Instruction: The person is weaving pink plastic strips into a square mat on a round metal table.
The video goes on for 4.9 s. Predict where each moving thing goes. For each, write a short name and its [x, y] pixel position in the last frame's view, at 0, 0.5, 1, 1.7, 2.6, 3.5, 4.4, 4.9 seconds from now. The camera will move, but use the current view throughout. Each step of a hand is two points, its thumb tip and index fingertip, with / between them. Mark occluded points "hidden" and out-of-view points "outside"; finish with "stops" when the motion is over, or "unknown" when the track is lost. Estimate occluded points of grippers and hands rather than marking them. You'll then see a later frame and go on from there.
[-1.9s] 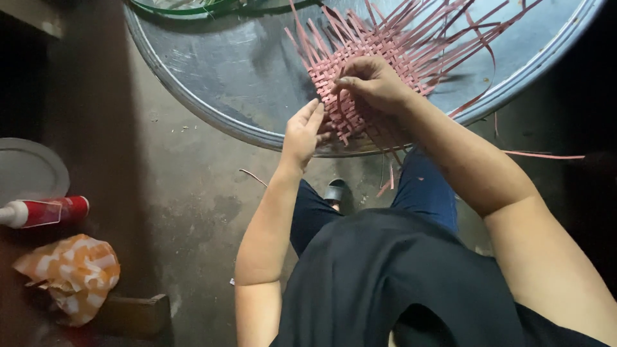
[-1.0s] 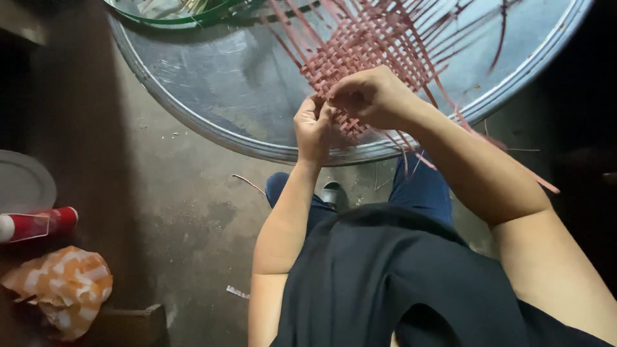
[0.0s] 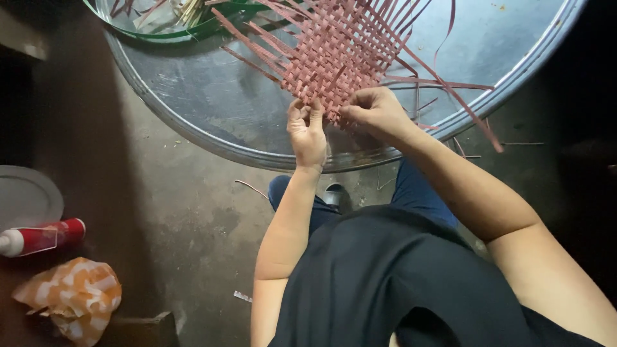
pink woven strip mat: [340, 56] [339, 57] [337, 57] [331, 56] [327, 54] [326, 56] [325, 58] [320, 74]
left hand: [316, 101]/[313, 97] [317, 104]/[313, 103] [325, 107]/[319, 100] [316, 101]/[312, 94] [332, 106]/[320, 100] [316, 101]/[305, 94] [326, 105]/[301, 95] [312, 130]/[303, 132]

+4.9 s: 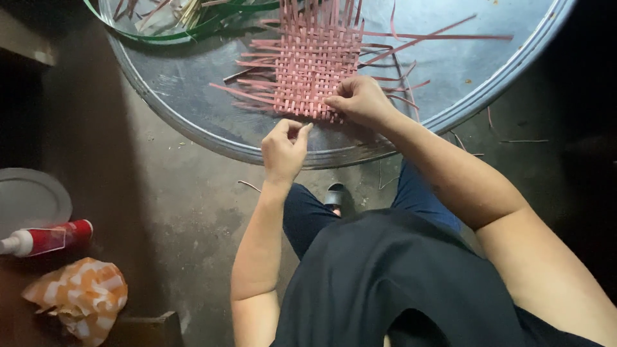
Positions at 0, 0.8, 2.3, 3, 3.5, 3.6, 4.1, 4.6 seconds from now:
left hand: [310, 126]/[301, 129] [316, 116]/[315, 115] [309, 122]/[307, 116] [309, 119]/[306, 119] [311, 120]/[308, 117] stops
right hand: [330, 102]/[335, 105] [330, 107]/[334, 110] [324, 115]/[321, 113] [319, 118]/[330, 119] [321, 119]/[329, 119] [321, 116]/[326, 117] [331, 117]/[330, 113] [329, 121]/[331, 121]

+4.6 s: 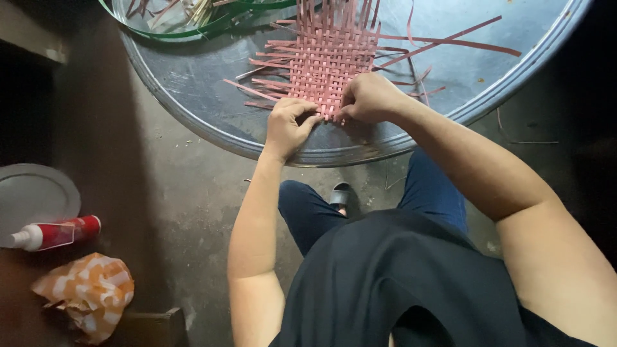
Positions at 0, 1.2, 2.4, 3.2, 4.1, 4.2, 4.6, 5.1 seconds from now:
pink woven strip mat: [332, 73] [330, 71] [333, 71] [333, 70] [333, 67] [335, 58] [338, 47] [333, 54]
left hand: [321, 117]/[318, 108] [312, 105]/[308, 108] [310, 99]/[304, 94] [306, 91]/[296, 81] [290, 89]/[284, 82] [291, 104]/[281, 105] [308, 85]/[318, 84] [302, 86]/[310, 87]
right hand: [339, 116]/[341, 115] [332, 110]/[343, 106] [330, 112]/[351, 106] [334, 101]/[353, 102] [311, 93]/[313, 93] [320, 82]/[319, 88] [329, 81]/[323, 79] [316, 88]/[318, 89]

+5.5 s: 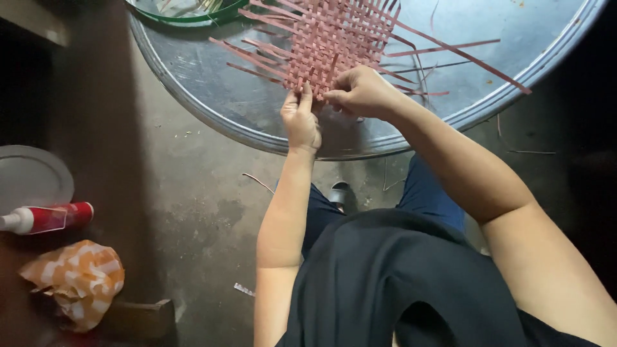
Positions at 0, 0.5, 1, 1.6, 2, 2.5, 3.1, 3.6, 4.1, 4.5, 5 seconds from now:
right hand: [324, 97]/[336, 110] [330, 95]/[341, 104] [321, 105]/[329, 110] [325, 92]/[334, 101] [323, 93]/[334, 102] [325, 85]/[329, 94] [323, 84]/[325, 91] [321, 86]/[324, 91] [319, 99]/[319, 97] [319, 94]/[326, 94] [321, 93]/[325, 93]

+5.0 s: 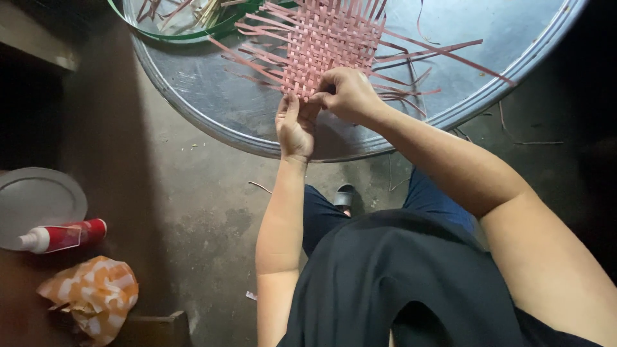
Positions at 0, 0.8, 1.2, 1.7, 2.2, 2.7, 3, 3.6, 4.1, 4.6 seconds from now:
pink woven strip mat: [332, 56] [320, 62] [312, 66] [299, 73] [302, 79] [307, 80] [300, 79] [285, 49] [290, 51] [284, 53]
left hand: [294, 92]/[299, 95] [274, 89]/[285, 89] [292, 93]/[288, 99] [288, 115]/[277, 110] [290, 122]/[284, 120] [298, 112]/[307, 120] [328, 109]/[316, 101] [315, 88]/[302, 81] [319, 93]/[306, 86] [316, 89]/[317, 89]
right hand: [314, 99]/[318, 99] [325, 126]/[322, 100] [337, 129]/[336, 112] [356, 108]/[358, 97] [359, 112]/[361, 100] [364, 111]/[364, 109] [360, 111]/[358, 105] [359, 75]/[349, 78] [357, 98]/[352, 95] [343, 61]/[337, 57]

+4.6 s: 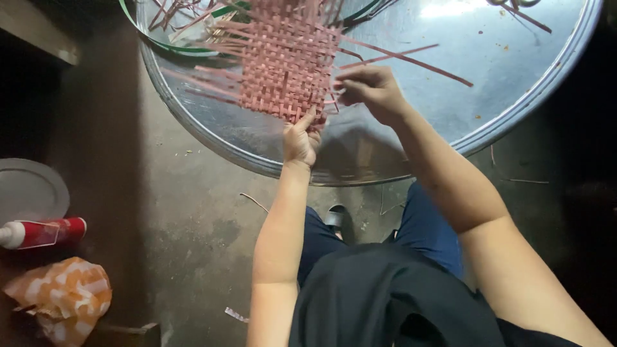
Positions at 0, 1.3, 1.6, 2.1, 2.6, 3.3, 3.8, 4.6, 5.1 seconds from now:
pink woven strip mat: [288, 71] [281, 69] [284, 72] [283, 73] [284, 74] [276, 76] stops
left hand: [316, 108]/[317, 108] [298, 99]/[300, 105] [300, 103]/[294, 102] [300, 108]/[292, 103] [304, 107]/[293, 100] [298, 106]/[292, 103] [291, 103]/[292, 101] [295, 107]/[283, 100] [300, 109]/[288, 103]
right hand: [343, 84]/[337, 79] [316, 102]/[322, 110] [315, 101]/[323, 110] [317, 103]/[323, 109] [316, 106]/[322, 111] [319, 101]/[322, 102] stops

